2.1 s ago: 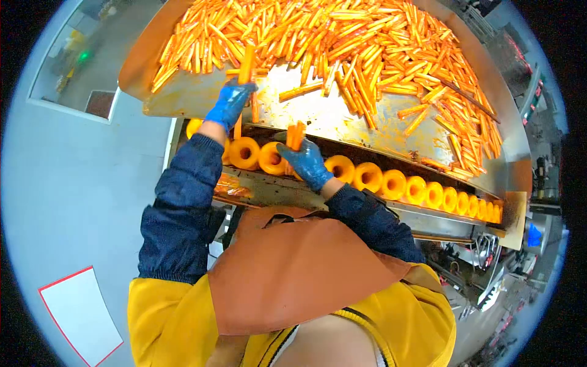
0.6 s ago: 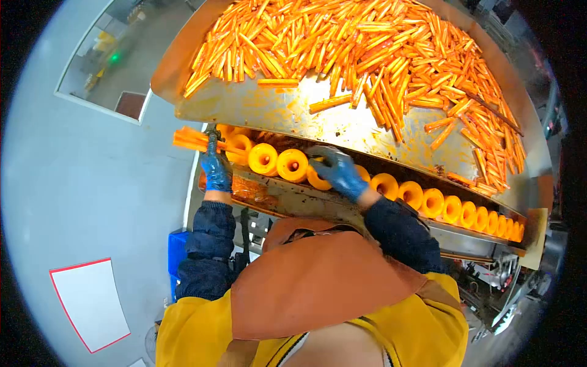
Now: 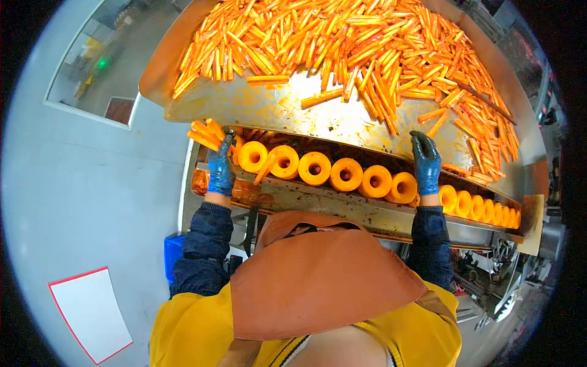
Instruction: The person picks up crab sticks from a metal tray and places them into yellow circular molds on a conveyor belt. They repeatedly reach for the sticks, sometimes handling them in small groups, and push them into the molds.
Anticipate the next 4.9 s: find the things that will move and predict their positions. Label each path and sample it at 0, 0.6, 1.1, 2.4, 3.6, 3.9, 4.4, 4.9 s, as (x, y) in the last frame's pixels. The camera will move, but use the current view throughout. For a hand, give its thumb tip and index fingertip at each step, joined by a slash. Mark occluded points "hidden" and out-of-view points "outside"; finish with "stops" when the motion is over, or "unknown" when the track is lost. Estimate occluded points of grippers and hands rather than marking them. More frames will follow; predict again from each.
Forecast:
bunch of orange crab sticks: (213, 137) (230, 139) (233, 148) (236, 167) hidden hidden hidden hidden
bunch of orange crab sticks: (378, 99) (378, 99) (378, 99) (362, 103) (399, 105) (311, 142) (297, 144) (299, 146)
left hand: (230, 139)/(228, 132) (240, 152)/(239, 146) (229, 160)/(224, 150) (244, 176)/(240, 167) (266, 109)/(265, 103) stops
right hand: (416, 141)/(415, 135) (398, 145)/(397, 140) (366, 157)/(363, 149) (360, 114)/(372, 103) (391, 108)/(392, 103) (306, 146)/(302, 144) (293, 140)/(292, 140) (293, 144)/(290, 146)

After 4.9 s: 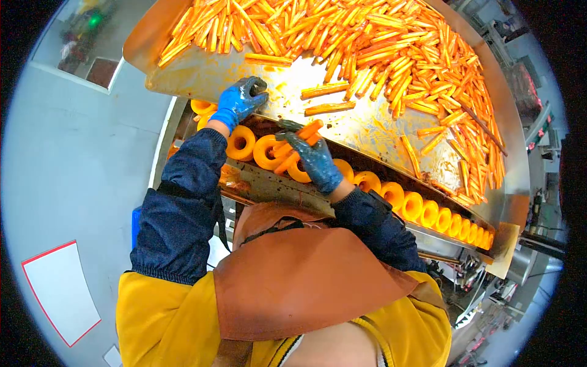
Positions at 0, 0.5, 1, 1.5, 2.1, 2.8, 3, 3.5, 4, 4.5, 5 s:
bunch of orange crab sticks: (297, 143) (287, 135) hidden hidden hidden hidden hidden hidden hidden hidden hidden
pair of orange crab sticks: (327, 99) (327, 99) (327, 99) (333, 97) (324, 88) (249, 139) (251, 138) (263, 140) (238, 137) (251, 139) (242, 143)
bunch of orange crab sticks: (424, 144) (424, 144) (424, 144) (434, 140) (407, 128) (369, 153) (330, 161) (352, 176) (309, 158) (335, 170) hidden
left hand: (266, 93)/(261, 85) (265, 95)/(262, 89) (263, 90)/(259, 85) (322, 116)/(327, 83) (329, 103)/(314, 96) (261, 152)/(262, 141) (264, 147)/(265, 137) (276, 150)/(279, 140) (242, 121)/(246, 115) (265, 142)/(257, 122) (263, 148)/(261, 139)
right hand: (289, 139)/(285, 139) (274, 141)/(276, 132) (307, 139)/(309, 126) (438, 141)/(439, 132) (408, 135)/(411, 127) (357, 137)/(357, 126) (316, 154)/(316, 148) (340, 172)/(338, 171) (288, 144)/(282, 138) (337, 126)/(339, 114) (330, 141)/(334, 127)

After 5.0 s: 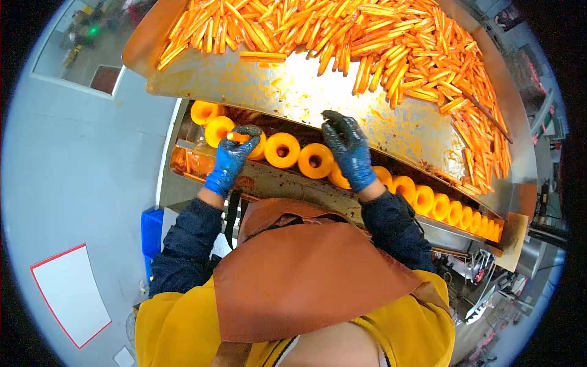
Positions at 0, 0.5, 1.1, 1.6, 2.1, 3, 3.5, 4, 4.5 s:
large heap of orange crab sticks: (338, 30) (338, 30) (351, 49) (357, 78) (366, 77) stops
bunch of orange crab sticks: hidden hidden hidden hidden hidden (298, 70) (263, 130) (267, 143) (257, 120)
left hand: (259, 141)/(257, 133) (282, 45)/(274, 27) outside (342, 31)/(343, 16) (341, 53)/(340, 34) (308, 51)/(302, 47) (266, 118)/(262, 107) (278, 140)/(271, 132) (273, 122)/(265, 112)
right hand: (324, 131)/(327, 116) (434, 77)/(435, 74) (393, 3)/(397, 8) (393, 47)/(399, 38) (400, 94)/(394, 71) (360, 162)/(361, 154) (352, 159)/(359, 146) (315, 157)/(326, 139) (308, 158)/(314, 145)

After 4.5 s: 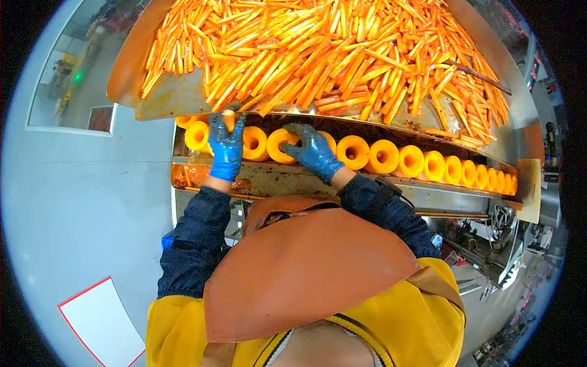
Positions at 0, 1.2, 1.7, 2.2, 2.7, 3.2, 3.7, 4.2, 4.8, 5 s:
bunch of orange crab sticks: hidden (344, 63) (356, 89) (292, 130) (268, 121) (259, 128) (261, 122) hidden hidden hidden
bunch of orange crab sticks: hidden hidden hidden hidden (331, 102) (331, 102) (331, 102) (321, 101) (349, 84) (299, 118)
left hand: (243, 118)/(234, 111) (269, 91)/(278, 71) (229, 91)/(218, 72) stops
right hand: (285, 144)/(289, 131) (354, 67)/(342, 54) (347, 77)/(345, 69) (283, 125)/(287, 120) (257, 120)/(258, 108) (249, 123)/(248, 118) (244, 120)/(244, 122) (318, 108)/(312, 94) (335, 88)/(336, 78) (291, 113)/(295, 104)

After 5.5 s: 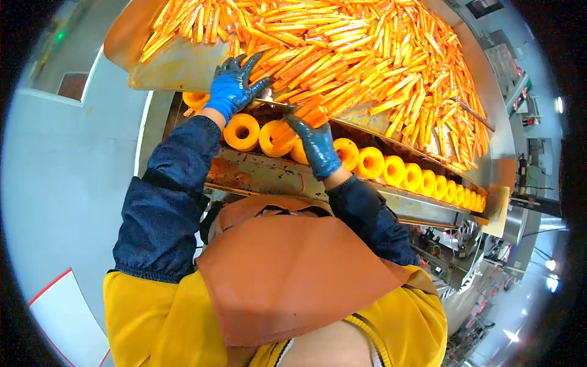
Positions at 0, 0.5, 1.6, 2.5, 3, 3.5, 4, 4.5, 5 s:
bunch of orange crab sticks: (301, 122) (288, 124) (296, 130) (296, 126) hidden hidden hidden hidden hidden
bunch of orange crab sticks: hidden hidden hidden hidden (339, 103) (386, 88) (317, 158) (309, 124) (269, 117)
left hand: (266, 80)/(260, 53) (238, 73)/(232, 57) unknown
right hand: (290, 118)/(292, 114) (274, 125)/(283, 121) (282, 130)/(288, 124) (284, 116)/(285, 106) (348, 108)/(337, 88) (367, 93)/(374, 87) (317, 172)/(321, 175) (290, 130)/(289, 125) (249, 123)/(251, 119)

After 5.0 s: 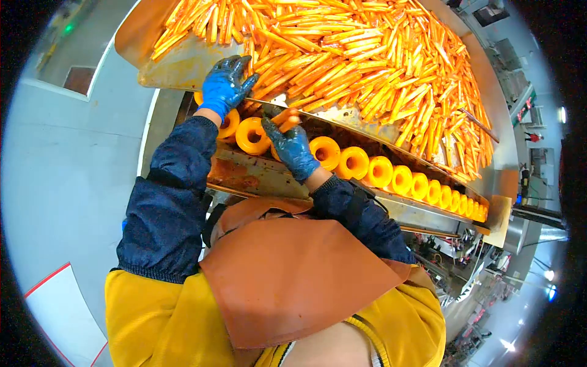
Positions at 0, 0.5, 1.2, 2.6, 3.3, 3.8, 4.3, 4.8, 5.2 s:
bunch of orange crab sticks: (283, 122) (264, 136) hidden hidden hidden hidden hidden hidden hidden
bunch of orange crab sticks: hidden hidden hidden hidden (400, 98) (381, 123) (339, 143) (359, 145) (355, 153)
right hand: (263, 128)/(265, 124) (258, 133)/(262, 126) (364, 67)/(363, 59) (366, 114)/(357, 92) (403, 89)/(408, 84) (383, 107)/(384, 100) (329, 141)/(332, 138) (344, 146)/(344, 138) (338, 144)/(338, 130)

